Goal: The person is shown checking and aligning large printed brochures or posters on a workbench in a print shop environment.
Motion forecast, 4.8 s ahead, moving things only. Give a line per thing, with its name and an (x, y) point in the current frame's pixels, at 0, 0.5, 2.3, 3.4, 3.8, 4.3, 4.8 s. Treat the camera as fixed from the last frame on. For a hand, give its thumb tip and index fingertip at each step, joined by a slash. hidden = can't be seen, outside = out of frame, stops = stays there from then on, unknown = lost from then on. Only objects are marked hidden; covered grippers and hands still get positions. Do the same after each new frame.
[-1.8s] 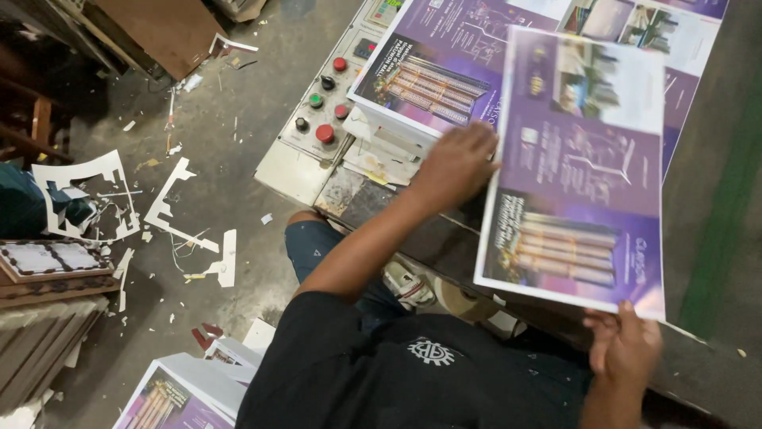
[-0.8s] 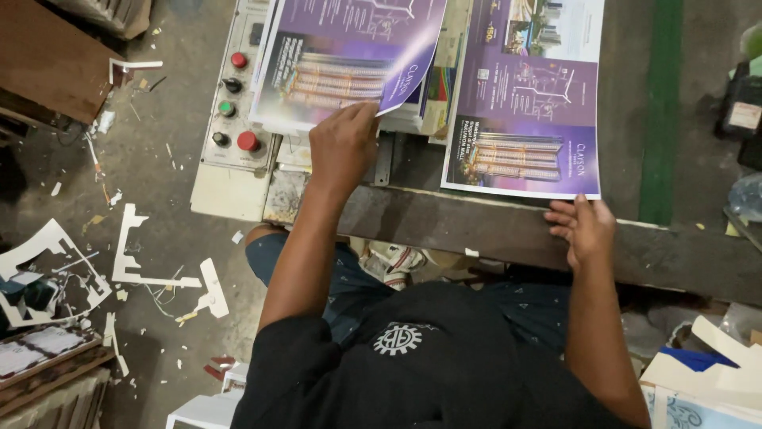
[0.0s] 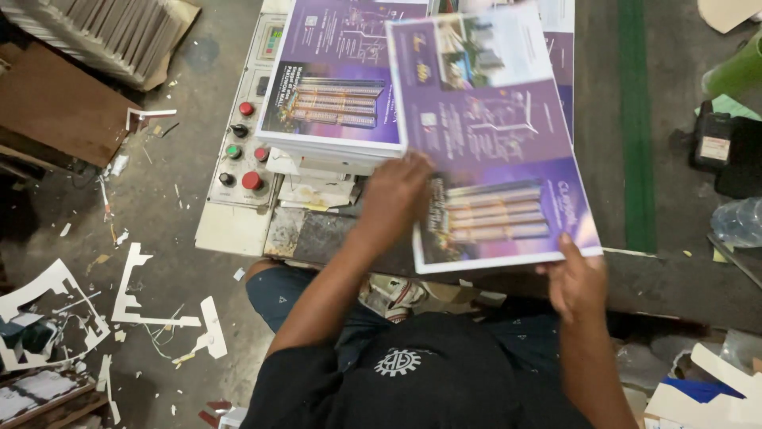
purple brochure sheet: (488, 133) (535, 172) hidden hidden hidden hidden hidden
purple brochure sheet: (339, 60) (339, 60) (507, 198) (567, 111) (567, 111) (567, 111) hidden
purple brochure sheet: hidden hidden hidden (391, 94) (501, 144) (568, 171) (558, 168)
purple brochure sheet: hidden hidden hidden hidden (331, 80) (331, 80) (384, 86)
left hand: (436, 185)/(432, 164) (384, 135)/(381, 122) unknown
right hand: (562, 236)/(563, 223) (586, 268)/(580, 265) (519, 187)/(516, 187) (585, 209)/(585, 200) (516, 229)/(501, 219) (605, 268)/(602, 255) (589, 256)/(584, 248)

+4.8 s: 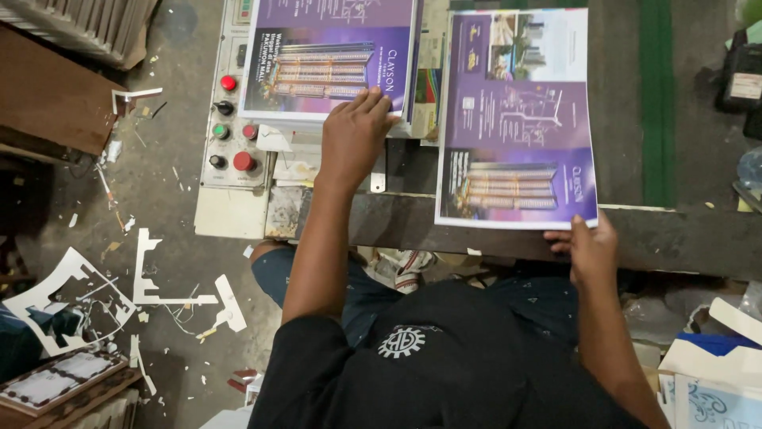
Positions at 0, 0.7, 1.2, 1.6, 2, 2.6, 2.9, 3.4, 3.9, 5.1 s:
purple brochure sheet: (518, 117) (527, 44) (527, 44) (527, 44) hidden hidden hidden hidden hidden hidden
purple brochure sheet: (333, 42) (372, 75) (461, 101) (532, 135) (509, 112) (522, 51) (522, 51) (522, 51) hidden hidden
purple brochure sheet: hidden (250, 69) (250, 69) (250, 69) (312, 59) (349, 73) (424, 91) (535, 128) (512, 105) (556, 26)
purple brochure sheet: hidden hidden hidden hidden hidden (254, 72) (254, 72) (254, 72) (317, 63) (465, 122)
left hand: (394, 115)/(384, 99) (468, 174)/(459, 170) (419, 136)/(418, 130) (394, 127)/(372, 98) (372, 111)/(373, 112) (436, 149)/(434, 149) (502, 214)/(498, 189) (404, 134)/(377, 97) (383, 119)/(380, 117) (433, 144)/(427, 136)
right hand: (576, 215)/(571, 206) (512, 200)/(505, 186) (563, 201)/(558, 184) (616, 235)/(622, 215) (586, 203)/(594, 183) (534, 200)/(536, 183) (522, 191)/(503, 190) (601, 230)/(596, 225) (570, 197)/(566, 194) (570, 205)/(567, 189)

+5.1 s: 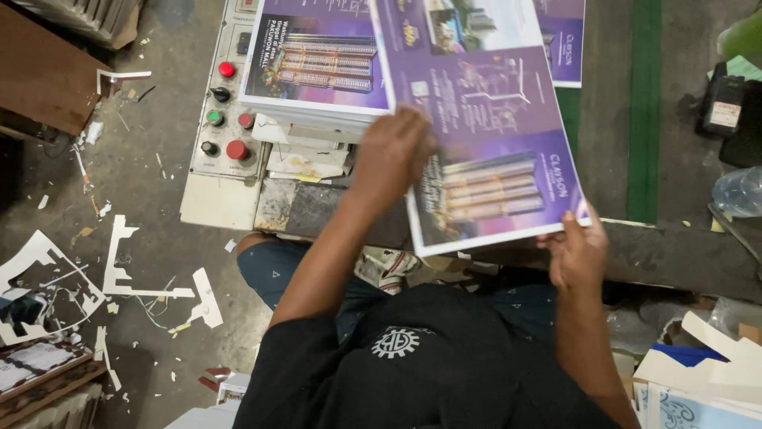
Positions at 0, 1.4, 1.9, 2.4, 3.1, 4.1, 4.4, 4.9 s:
purple brochure sheet: (482, 107) (531, 55) (531, 55) (531, 55) hidden hidden hidden hidden
purple brochure sheet: (316, 42) (367, 50) (455, 97) (532, 143) (516, 89) outside stops
purple brochure sheet: hidden (269, 57) (269, 57) (269, 57) (334, 21) outside outside (514, 53)
left hand: (436, 142)/(430, 134) (422, 143)/(422, 139) (467, 183)/(468, 167) (413, 129)/(394, 95) (404, 125)/(394, 116) (386, 114)/(389, 108) (448, 128)/(447, 115) (417, 142)/(407, 128)
right hand: (563, 211)/(561, 196) (526, 210)/(528, 195) (535, 203)/(524, 201) (589, 242)/(583, 239) (564, 187)/(557, 189) (546, 84)/(551, 80) (497, 144)/(475, 139) (574, 170)/(576, 155)

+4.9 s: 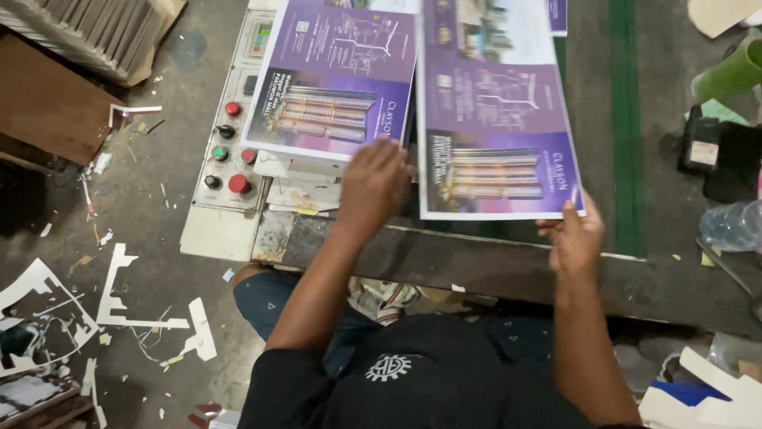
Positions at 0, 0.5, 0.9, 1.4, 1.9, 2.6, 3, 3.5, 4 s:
purple brochure sheet: (497, 95) (513, 67) (516, 30) (516, 30) hidden hidden hidden hidden hidden
purple brochure sheet: (339, 57) (351, 59) (350, 53) (355, 60) (512, 84) (512, 60) (544, 45) hidden hidden
purple brochure sheet: hidden hidden hidden hidden (356, 65) (357, 67) (432, 93) (525, 100) (510, 86)
left hand: (413, 170)/(404, 156) (391, 162)/(380, 138) (379, 151)/(375, 145) (391, 122)/(386, 120) (431, 181)/(421, 150) (377, 174)/(377, 159) (478, 211)/(473, 193) (399, 163)/(372, 127) (385, 147)/(364, 116)
right hand: (565, 198)/(568, 183) (567, 155)/(563, 146) (559, 140)/(580, 135) (494, 176)/(488, 156) (560, 183)/(560, 172) (563, 145)/(568, 141) (490, 208)/(474, 202) (581, 197)/(577, 193) (556, 166)/(552, 162)

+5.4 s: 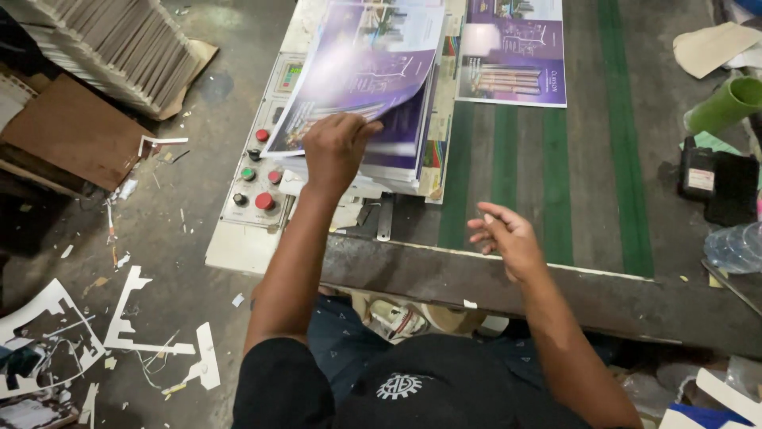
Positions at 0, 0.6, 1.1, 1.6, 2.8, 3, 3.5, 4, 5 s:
purple brochure sheet: (363, 69) (512, 104) (516, 83) (523, 27) hidden hidden hidden hidden hidden
purple brochure sheet: hidden (375, 72) (379, 64) (393, 52) (524, 82) (523, 62) hidden hidden hidden
purple brochure sheet: hidden hidden hidden hidden (390, 56) (399, 57) (517, 117) (534, 146) (540, 79)
purple brochure sheet: hidden hidden hidden hidden hidden hidden (375, 68) (387, 82) (423, 73)
left hand: (378, 126)/(365, 132) (416, 178)/(414, 159) (383, 165)/(382, 154) (402, 144)/(402, 134) (388, 154)/(396, 142) (401, 150)/(405, 138) (430, 153)/(428, 141) (386, 170)/(394, 143) (413, 159)/(411, 149)
right hand: (487, 217)/(481, 204) (560, 213)/(556, 211) (552, 163)/(545, 165) (504, 184)/(498, 176) (551, 162)/(545, 166) (511, 187)/(508, 181) (563, 220)/(559, 217) (561, 239)/(557, 235) (485, 223)/(479, 205)

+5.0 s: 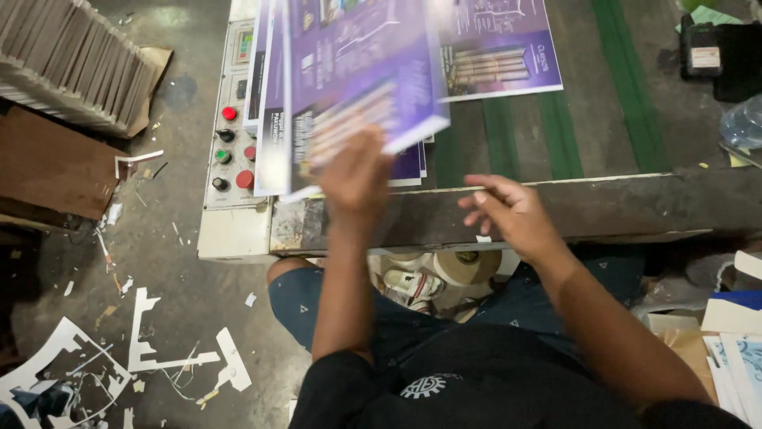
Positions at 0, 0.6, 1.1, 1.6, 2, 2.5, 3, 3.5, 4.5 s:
purple brochure sheet: (363, 60) (504, 96) (513, 82) (526, 26) (526, 26) (526, 26) hidden hidden hidden
purple brochure sheet: hidden (338, 78) (347, 78) (347, 77) (442, 92) (530, 121) (505, 93) (506, 50) hidden
purple brochure sheet: hidden hidden hidden hidden (307, 86) (351, 70) (349, 83) (372, 75) (527, 136)
purple brochure sheet: hidden hidden hidden hidden hidden hidden hidden (276, 107) (342, 91)
left hand: (386, 149)/(381, 138) (409, 205)/(385, 150) (377, 186)/(382, 170) (366, 170)/(373, 158) (477, 210)/(469, 185) (371, 178)/(368, 156) (378, 175)/(375, 168) (406, 167)/(409, 155) (369, 168)/(371, 153)
right hand: (479, 195)/(469, 177) (581, 187)/(578, 182) (549, 166)/(541, 163) (510, 168)/(505, 158) (516, 180)/(508, 169) (606, 195)/(605, 182) (569, 155)/(565, 146) (502, 190)/(496, 172) (585, 216)/(578, 212)

